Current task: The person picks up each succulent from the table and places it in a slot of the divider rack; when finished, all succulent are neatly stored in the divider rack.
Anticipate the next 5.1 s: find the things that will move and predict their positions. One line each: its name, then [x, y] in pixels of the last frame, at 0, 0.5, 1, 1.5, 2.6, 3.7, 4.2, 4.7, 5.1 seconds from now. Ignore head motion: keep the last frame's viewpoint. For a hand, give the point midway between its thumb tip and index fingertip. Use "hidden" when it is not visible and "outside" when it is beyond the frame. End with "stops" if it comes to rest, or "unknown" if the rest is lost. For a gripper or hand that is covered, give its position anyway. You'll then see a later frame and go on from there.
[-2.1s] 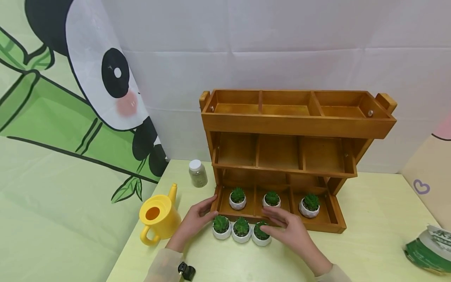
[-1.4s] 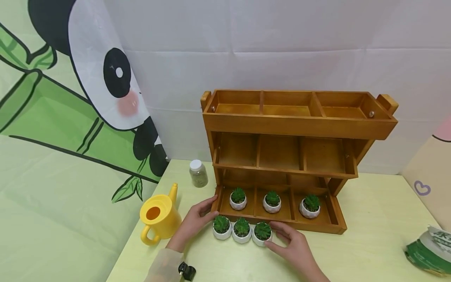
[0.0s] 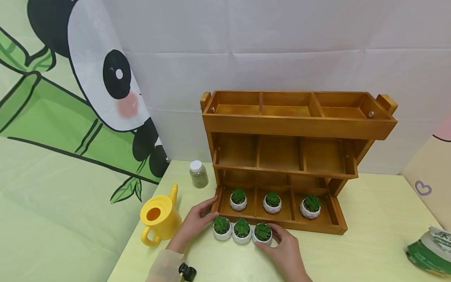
small succulent in white pot: [262, 234] [263, 235] [264, 236] [265, 236] [265, 208] [248, 162] [243, 156] [238, 151] [234, 151]
right hand: [254, 232] [255, 233] [255, 234] [256, 234] [258, 207] [242, 163] [235, 156] [228, 152] [227, 153]

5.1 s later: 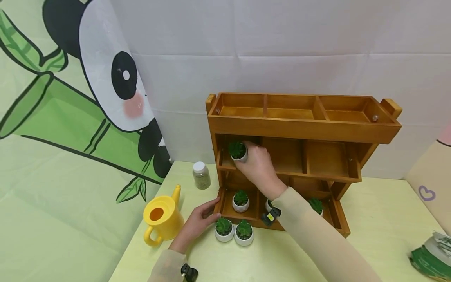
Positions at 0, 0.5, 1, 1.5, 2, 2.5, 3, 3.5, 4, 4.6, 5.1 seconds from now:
small succulent in white pot: [238, 152] [239, 153] [240, 154] [239, 156] [243, 157] stops
right hand: [231, 154] [235, 156] [235, 154] [235, 154] [240, 153] [246, 159] [252, 173] [253, 195] [252, 214] [247, 225] [245, 230]

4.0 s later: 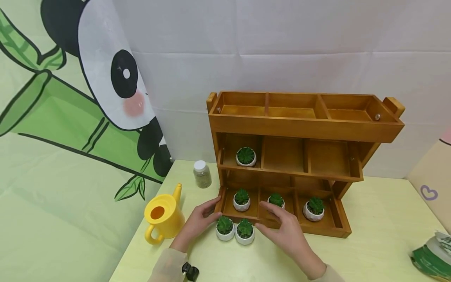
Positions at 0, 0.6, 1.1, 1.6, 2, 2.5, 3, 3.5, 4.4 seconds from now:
right hand: [251, 214] [247, 225] [245, 229] [241, 230] [238, 231] [237, 232] [237, 232] [237, 233] [244, 227]

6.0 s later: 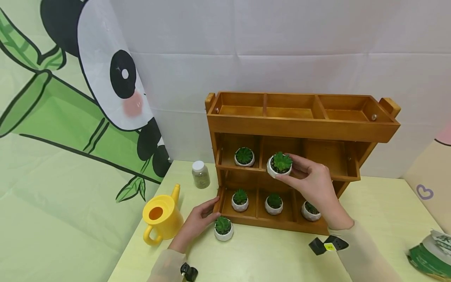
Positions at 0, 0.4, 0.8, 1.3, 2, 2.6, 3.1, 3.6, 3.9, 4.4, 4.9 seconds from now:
right hand: [275, 166] [277, 158] [274, 158] [275, 157] [277, 159] [278, 160] [285, 162] [291, 176] [285, 188] [262, 214] [239, 231]

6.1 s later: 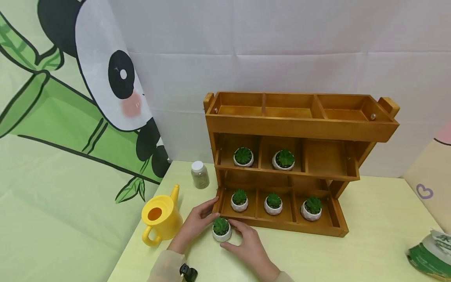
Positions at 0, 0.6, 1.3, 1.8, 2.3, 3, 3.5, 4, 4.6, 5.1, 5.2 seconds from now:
small succulent in white pot: [221, 230] [219, 231] [221, 231] [223, 233] [225, 235] [245, 228] [272, 214] [293, 208] [323, 179] [330, 162] [331, 161]
right hand: [218, 230] [211, 229] [213, 229] [215, 230] [217, 233] [238, 226] [264, 213] [285, 206] [316, 179] [325, 163] [325, 162]

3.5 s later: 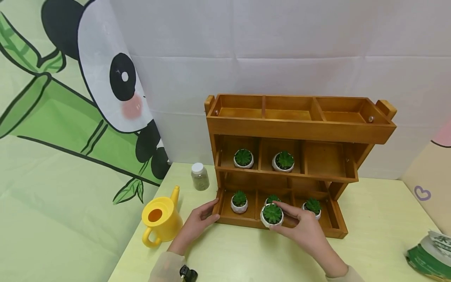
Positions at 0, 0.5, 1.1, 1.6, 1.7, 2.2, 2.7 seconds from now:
small succulent in white pot: [272, 215] [292, 209] [322, 181] [329, 164] [330, 162] [328, 161] [331, 164]
right hand: [264, 215] [285, 207] [315, 180] [324, 165] stops

